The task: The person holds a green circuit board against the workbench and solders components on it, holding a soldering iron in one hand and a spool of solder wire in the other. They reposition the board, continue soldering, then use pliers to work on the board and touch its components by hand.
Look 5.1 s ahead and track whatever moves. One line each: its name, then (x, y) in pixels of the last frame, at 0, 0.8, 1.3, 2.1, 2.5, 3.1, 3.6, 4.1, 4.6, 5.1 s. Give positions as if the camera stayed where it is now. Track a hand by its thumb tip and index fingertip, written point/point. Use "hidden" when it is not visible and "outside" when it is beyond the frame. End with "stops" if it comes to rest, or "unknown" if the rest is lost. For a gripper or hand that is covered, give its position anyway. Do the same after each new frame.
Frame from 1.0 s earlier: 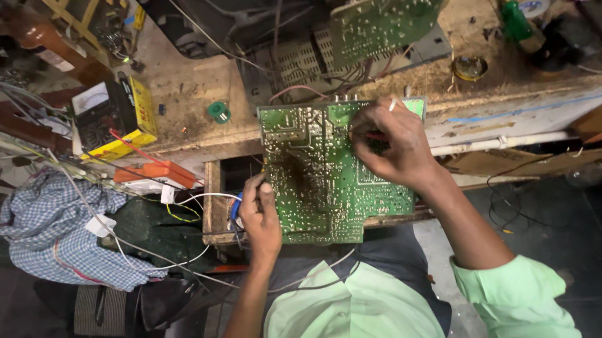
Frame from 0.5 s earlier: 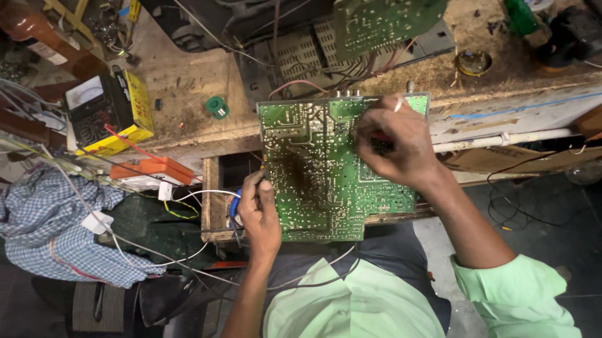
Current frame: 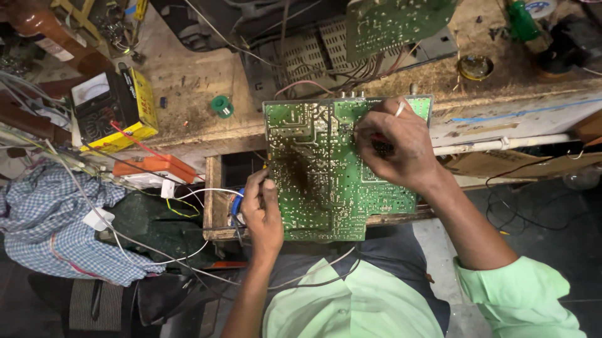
large green circuit board: (341, 166) (347, 166) (349, 164) (348, 161) (348, 161) (354, 159) stops
small red-handled screwdriver: (379, 139) (378, 131) (384, 130) (393, 155) (385, 209) (394, 126) (399, 126) (394, 133) (393, 134) (413, 99)
left hand: (269, 181)/(271, 170) (274, 179)/(276, 168) (276, 179)/(277, 169) (285, 184)/(268, 165) (338, 208)/(338, 204) (274, 176)/(267, 168) (287, 176)/(282, 162) stops
right hand: (366, 138)/(363, 129) (363, 135)/(363, 123) (373, 129)/(369, 118) (371, 165)/(371, 165) (353, 218)/(352, 207) (368, 128)/(367, 119) (373, 123)/(373, 115) (371, 124)/(368, 118) (371, 127)/(366, 120) (382, 112)/(387, 110)

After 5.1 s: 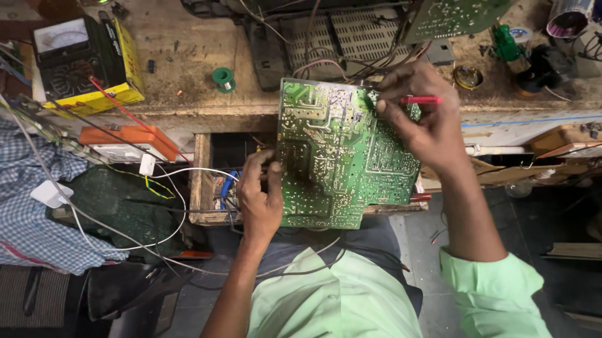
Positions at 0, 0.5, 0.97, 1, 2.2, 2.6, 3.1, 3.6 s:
large green circuit board: (350, 152) (348, 153) (346, 156) (345, 156) (340, 157) stops
small red-handled screwdriver: (412, 100) (376, 88) (369, 90) (369, 89) (373, 138) hidden hidden hidden
left hand: (275, 163)/(273, 153) (276, 163)/(273, 153) (274, 164)/(270, 153) (274, 164)/(270, 153) (269, 164)/(264, 154) stops
right hand: (381, 109)/(386, 107) (367, 102)/(375, 66) (365, 103)/(368, 72) (365, 103)/(368, 71) (366, 130)/(370, 128) (368, 127)/(370, 124) (362, 130)/(364, 124) (362, 129)/(368, 134)

